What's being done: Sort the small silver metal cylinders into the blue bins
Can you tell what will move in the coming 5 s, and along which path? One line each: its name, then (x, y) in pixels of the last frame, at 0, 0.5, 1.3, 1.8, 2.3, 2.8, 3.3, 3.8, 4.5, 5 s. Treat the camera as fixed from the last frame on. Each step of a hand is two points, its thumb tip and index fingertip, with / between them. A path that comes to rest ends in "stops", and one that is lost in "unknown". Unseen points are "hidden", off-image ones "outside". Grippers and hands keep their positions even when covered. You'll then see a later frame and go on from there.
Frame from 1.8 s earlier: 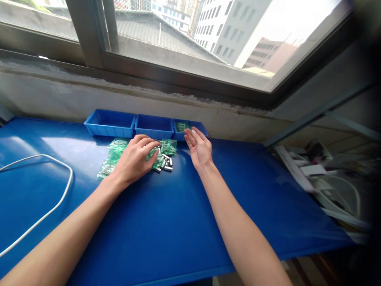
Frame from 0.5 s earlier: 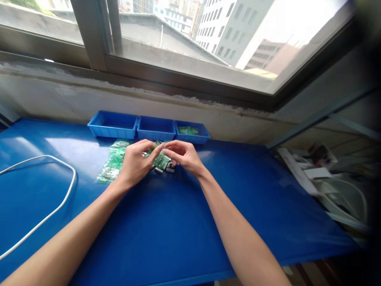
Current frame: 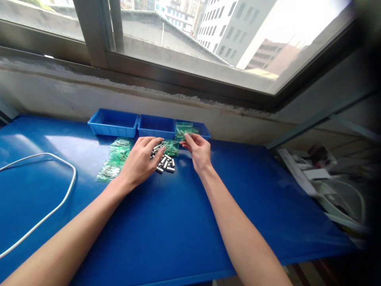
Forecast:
small green plastic bag of parts: (171, 148) (171, 148) (170, 146) (181, 138) (186, 128) stops
left hand: (164, 148)/(165, 140) (164, 152)/(165, 149) (160, 152)/(163, 147) (161, 152)/(165, 141) (161, 152)/(165, 144) (153, 165)/(145, 144) (143, 158)/(138, 150) (141, 152)/(137, 151) (161, 138)/(155, 143) (163, 155)/(160, 146)
right hand: (184, 134)/(187, 135) (190, 133)/(190, 133) (174, 148)/(182, 146) (184, 137)/(191, 138) (197, 132)/(201, 129) (181, 137)/(180, 135) (168, 142)/(167, 141) (168, 142)/(166, 142) (177, 138)/(173, 139) (177, 139)/(175, 139)

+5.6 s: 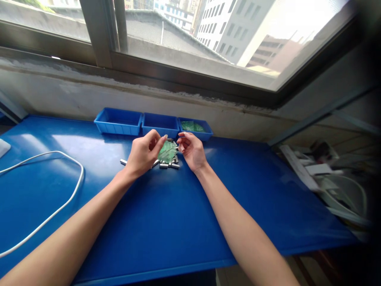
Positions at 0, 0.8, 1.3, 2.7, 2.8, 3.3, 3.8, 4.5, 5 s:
small green plastic bag of parts: (167, 152) (196, 123) (191, 125) (191, 125) (191, 125) (191, 125) hidden hidden hidden
small green plastic bag of parts: hidden (164, 151) (164, 152) (164, 147) (165, 148) (168, 147) (191, 124) stops
small green plastic bag of parts: hidden hidden hidden hidden hidden hidden (165, 152) (162, 146) (167, 143)
left hand: (167, 139)/(158, 147) (168, 153)/(169, 147) (167, 155)/(171, 147) (160, 138)/(159, 131) (163, 139)/(160, 133) (165, 140)/(162, 138) (168, 156)/(168, 146) (171, 156)/(168, 153) (161, 139)/(161, 137)
right hand: (185, 132)/(180, 135) (194, 129)/(197, 127) (200, 130)/(202, 126) (179, 136)/(174, 138) (168, 148)/(166, 146) (172, 144)/(175, 142) (195, 130)/(198, 130) (195, 129)/(193, 134) (192, 130)/(188, 134)

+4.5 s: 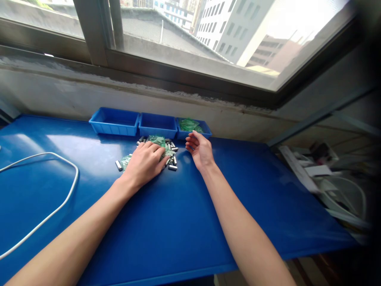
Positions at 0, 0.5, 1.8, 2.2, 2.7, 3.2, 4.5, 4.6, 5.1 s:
small green plastic bag of parts: (160, 147) (164, 144) (189, 126) stops
small green plastic bag of parts: hidden hidden (160, 145) (160, 145) (160, 145) (159, 146) (166, 144) stops
left hand: (168, 157)/(165, 154) (157, 140)/(158, 138) (163, 154)/(164, 145) (162, 152)/(164, 143) (157, 149)/(162, 140) (157, 148)/(160, 137) (170, 144)/(164, 133) stops
right hand: (193, 130)/(191, 135) (189, 130)/(185, 135) (193, 132)/(198, 135) (191, 133)/(192, 133) (199, 133)/(201, 130) (191, 133)/(188, 133) (170, 143)/(170, 143) stops

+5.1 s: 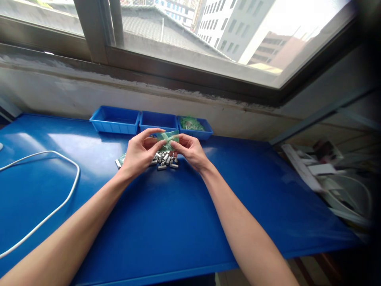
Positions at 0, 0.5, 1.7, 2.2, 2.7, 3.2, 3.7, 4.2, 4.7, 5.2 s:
small green plastic bag of parts: (168, 141) (182, 129) (190, 122) (190, 122) (190, 122) hidden hidden hidden hidden hidden
small green plastic bag of parts: (123, 160) hidden (141, 153) (142, 157) (165, 136) (198, 125) (193, 122) stops
left hand: (170, 142)/(165, 133) (158, 132)/(157, 125) (127, 121)/(147, 130) (125, 122)/(144, 128) (138, 126)/(154, 130) (186, 144)/(187, 144) (192, 136)/(194, 128) (186, 137)/(187, 131) (144, 141)/(147, 135) (135, 145)/(142, 144)
right hand: (171, 142)/(169, 140) (185, 130)/(186, 134) (190, 136)/(198, 123) (144, 155)/(152, 159) (173, 132)/(174, 136) (207, 128)/(210, 126) (195, 136)/(195, 127) (195, 134)/(197, 127) (171, 141)/(174, 136) (172, 136)/(172, 137)

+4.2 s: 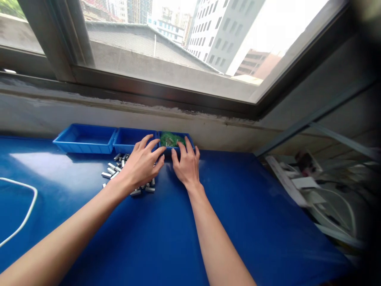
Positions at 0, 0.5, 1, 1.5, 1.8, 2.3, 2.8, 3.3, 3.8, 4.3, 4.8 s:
small silver metal cylinder: hidden hidden hidden hidden (107, 157) (114, 160) (137, 136) (125, 142) stops
small silver metal cylinder: hidden hidden hidden hidden hidden hidden hidden hidden hidden (106, 173) (106, 165)
left hand: (163, 156)/(166, 148) (115, 162)/(122, 154) (105, 166)/(116, 164) (110, 166)/(114, 164) (107, 159)/(112, 155) (116, 164)/(115, 148) (116, 173)/(117, 168) (107, 172)/(115, 169) (110, 175)/(116, 168) (111, 178)/(112, 174) (110, 169)/(109, 167)
right hand: (175, 150)/(177, 142) (147, 160)/(152, 153) (149, 154)/(151, 154) (148, 156)/(149, 157) (153, 154)/(152, 155) (119, 158)/(120, 155) (135, 135)/(139, 135) (139, 154)/(138, 151) (142, 157)/(141, 155) stops

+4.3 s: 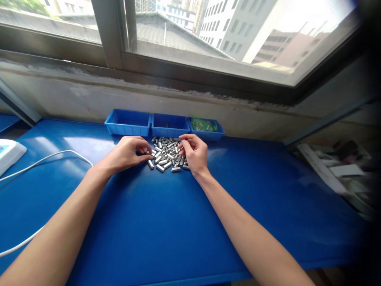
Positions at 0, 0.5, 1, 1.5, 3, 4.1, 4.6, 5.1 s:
small silver metal cylinder: (149, 153) (151, 145) (163, 140) (164, 140) hidden hidden hidden hidden
small silver metal cylinder: (151, 164) (151, 164) (151, 164) (151, 164) (145, 162) (161, 139) (164, 136) (172, 128)
left hand: (154, 157)/(152, 154) (156, 147)/(152, 147) (167, 142)/(161, 137) (163, 146)/(159, 142) (148, 163)/(156, 161) (164, 140)/(158, 140) (159, 139)/(157, 141) (153, 153)/(157, 151)
right hand: (183, 141)/(180, 138) (183, 140)/(180, 138) (170, 149)/(167, 142) (167, 140)/(167, 139) (176, 142)/(172, 142) (167, 153)/(166, 144) (166, 139)/(168, 137) (174, 130)/(171, 129)

